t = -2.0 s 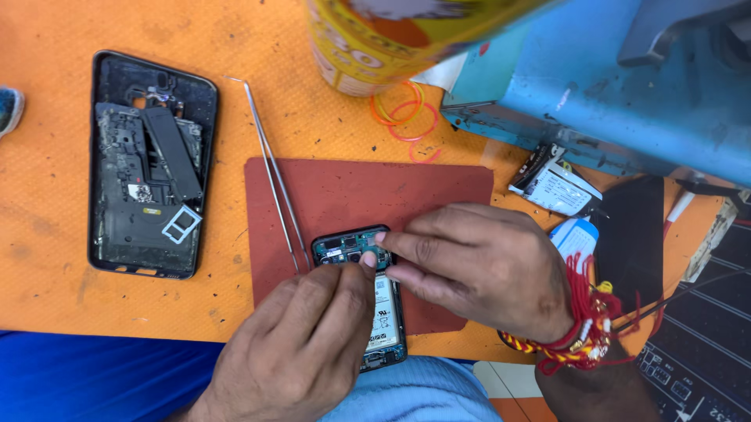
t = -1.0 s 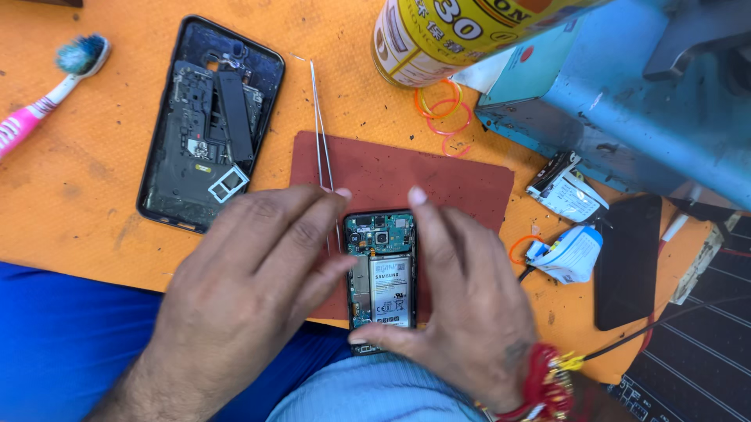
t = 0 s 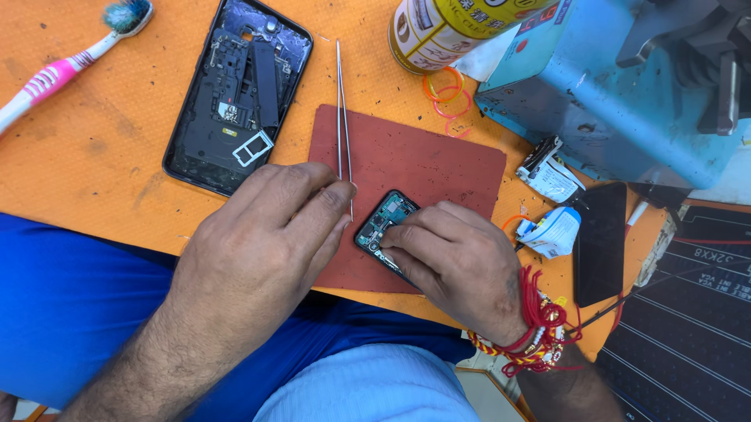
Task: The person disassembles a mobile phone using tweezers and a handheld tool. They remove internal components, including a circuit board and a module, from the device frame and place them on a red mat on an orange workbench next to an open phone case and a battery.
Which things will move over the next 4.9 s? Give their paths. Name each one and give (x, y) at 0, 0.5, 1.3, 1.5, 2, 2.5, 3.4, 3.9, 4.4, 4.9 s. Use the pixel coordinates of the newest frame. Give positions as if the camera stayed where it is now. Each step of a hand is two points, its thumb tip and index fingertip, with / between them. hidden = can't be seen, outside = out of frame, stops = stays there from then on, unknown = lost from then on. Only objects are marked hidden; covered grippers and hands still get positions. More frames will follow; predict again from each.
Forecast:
opened phone with exposed circuit board and battery: (411, 249) (411, 248) (420, 252) (429, 257) (431, 253) (427, 251) (424, 254) stops
metal tweezers: (344, 131) (344, 131) (344, 131) (347, 118) (370, 164) (307, 206) (298, 272) (317, 303) (349, 332) (267, 296)
left hand: (344, 231)/(344, 189) (337, 235)/(336, 193) (337, 214)/(351, 162) (368, 189)/(351, 131) (354, 220)/(350, 142) (356, 223)/(351, 201) (345, 250)/(318, 236) (361, 264)/(331, 254) (339, 285)/(339, 257) (328, 242)/(316, 223)
right hand: (388, 259)/(392, 242) (397, 259)/(391, 243) (412, 289)/(439, 209) (426, 293)/(436, 213) (411, 261)/(430, 221) (404, 262)/(426, 222) (410, 237)/(423, 227) (415, 245)/(424, 234) (415, 255)/(410, 233) (417, 256)/(413, 233)

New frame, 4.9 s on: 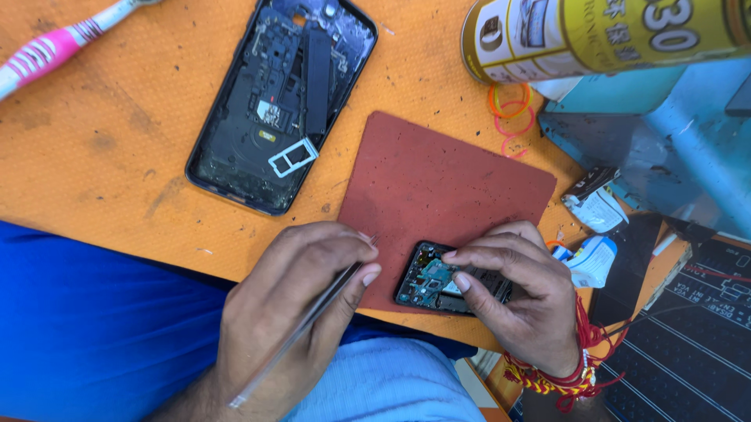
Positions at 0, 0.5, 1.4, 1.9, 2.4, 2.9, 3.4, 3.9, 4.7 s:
metal tweezers: (300, 331) (344, 301) (368, 283) (358, 294) (364, 315) (369, 328) (346, 309) (360, 249) (365, 249)
left hand: (373, 272)/(363, 251) (404, 286)/(390, 264) (415, 279)/(402, 269) (410, 286)/(399, 273) (412, 294)/(400, 278) (414, 296)/(409, 283) (408, 289)/(397, 274) (412, 264)/(393, 237) (416, 264)/(396, 242)
right hand: (454, 279)/(454, 255) (456, 269)/(449, 252) (454, 272)/(449, 257) (453, 274)/(449, 254) (452, 275)/(448, 254) (453, 277)/(450, 255) (452, 274)/(464, 235) (446, 283)/(464, 240) (443, 288)/(452, 272)

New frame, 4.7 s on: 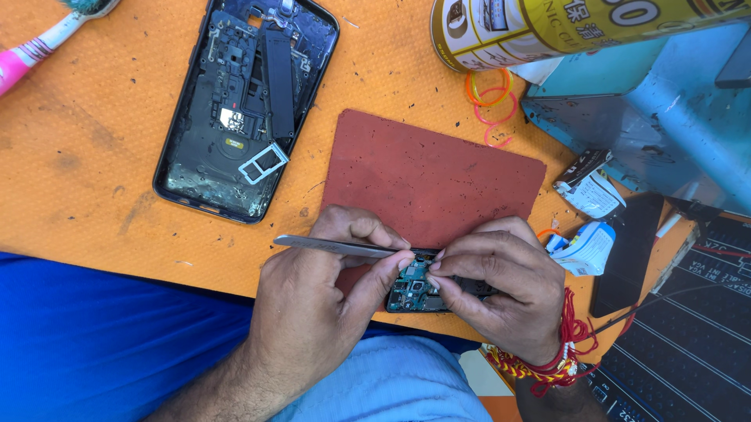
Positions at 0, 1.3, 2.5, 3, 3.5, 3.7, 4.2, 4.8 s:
metal tweezers: (347, 249) (356, 280) (335, 343) (360, 240) (364, 223) (365, 226) (359, 239) (363, 255)
left hand: (401, 261)/(379, 239) (412, 277)/(389, 258) (397, 288)/(377, 284) (401, 264)/(386, 213) (398, 259)/(387, 210) (401, 261)/(386, 221) (405, 265)/(385, 228) (414, 270)/(388, 240)
right hand: (433, 282)/(440, 266) (428, 277)/(441, 253) (428, 277)/(442, 256) (429, 278)/(445, 253) (428, 279)/(451, 249) (428, 279)/(449, 252) (430, 286)/(434, 265) (429, 281)/(438, 259)

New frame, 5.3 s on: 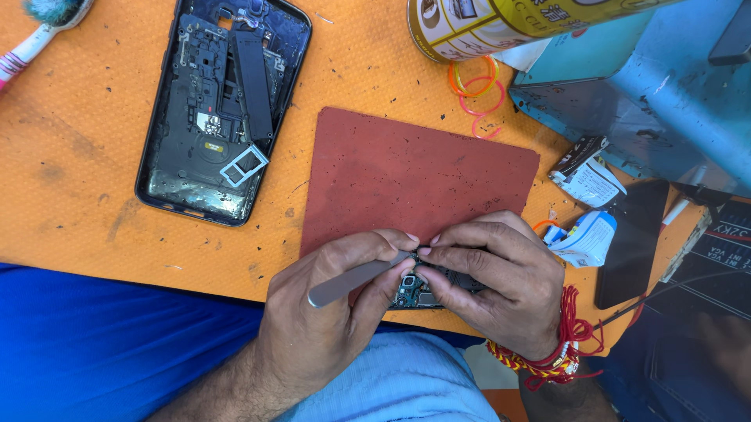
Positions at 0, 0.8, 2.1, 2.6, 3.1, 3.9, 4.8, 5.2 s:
opened phone with exposed circuit board and battery: (445, 278) (446, 278) (444, 267) (442, 265) (445, 272) (464, 281) (449, 271) (449, 270)
metal tweezers: (361, 275) (370, 281) (266, 298) (350, 245) (359, 180) (323, 153) stops
left hand: (407, 268)/(384, 247) (415, 273)/(385, 249) (354, 272)/(325, 255) (352, 279)/(333, 254) (377, 258)/(360, 218) (442, 295)/(450, 260) (408, 238)/(418, 205) (413, 237)/(414, 206)
right hand: (422, 274)/(431, 248) (420, 270)/(436, 253) (411, 290)/(441, 235) (412, 288)/(429, 237) (423, 299)/(431, 238) (515, 314)/(519, 202) (458, 241)/(462, 229) (456, 246)/(464, 235)

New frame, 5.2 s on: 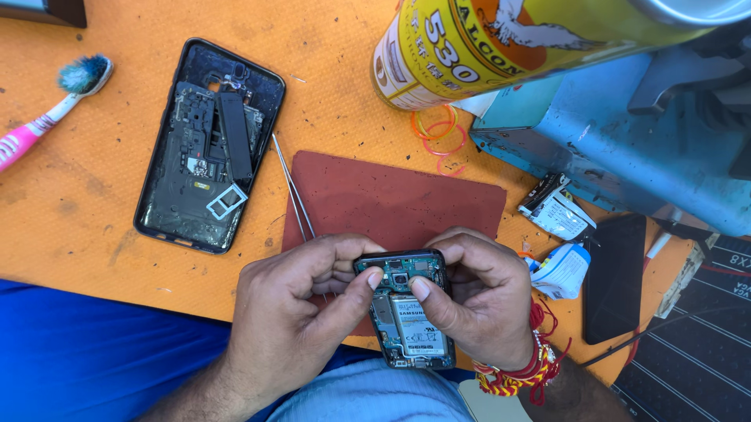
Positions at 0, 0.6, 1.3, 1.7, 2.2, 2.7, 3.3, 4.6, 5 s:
opened phone with exposed circuit board and battery: (408, 308) (395, 301) (404, 308) (401, 310) (403, 315) (406, 319) (403, 315) (426, 260) (423, 261)
left hand: (372, 278)/(374, 250) (368, 297)/(366, 260) (389, 316)/(381, 281) (384, 314)/(376, 282) (386, 321)/(377, 293) (389, 332)/(376, 303) (384, 324)/(375, 294) (350, 269)/(347, 242) (378, 301)/(378, 250)
right hand: (415, 286)/(424, 276) (443, 292)/(425, 259) (440, 292)/(429, 273) (437, 301)/(423, 273) (435, 304)/(422, 281) (440, 312)/(425, 292) (440, 300)/(430, 288) (450, 242)/(445, 203) (449, 241)/(448, 202)

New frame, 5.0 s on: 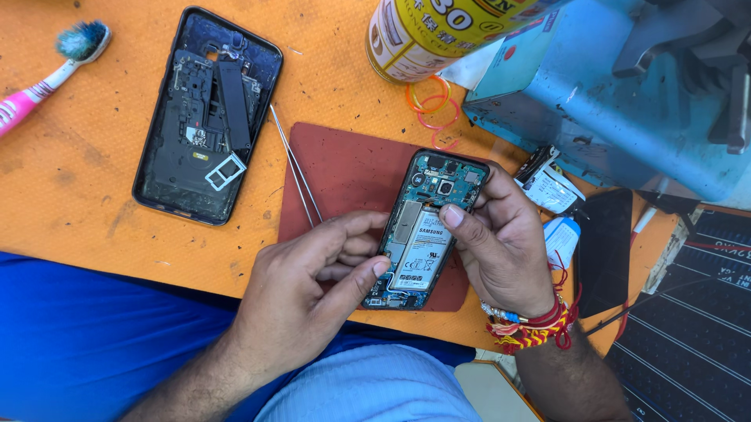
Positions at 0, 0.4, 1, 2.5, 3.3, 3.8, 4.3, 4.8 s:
opened phone with exposed circuit board and battery: (424, 231) (423, 246) (420, 255) (413, 261) (408, 255) (410, 239) (411, 233) (405, 224)
left hand: (379, 269)/(378, 220) (381, 277)/(378, 219) (368, 264)/(373, 232) (394, 257)/(388, 231) (392, 256)/(372, 182) (321, 241)/(330, 216) (344, 253)/(332, 240) (323, 252)/(342, 231)
right hand: (449, 211)/(448, 173) (441, 234)/(451, 205) (445, 239)/(450, 207) (422, 271)/(442, 243) (424, 249)/(430, 219) (422, 221)/(444, 163) (383, 282)/(452, 180) (389, 291)/(414, 212)

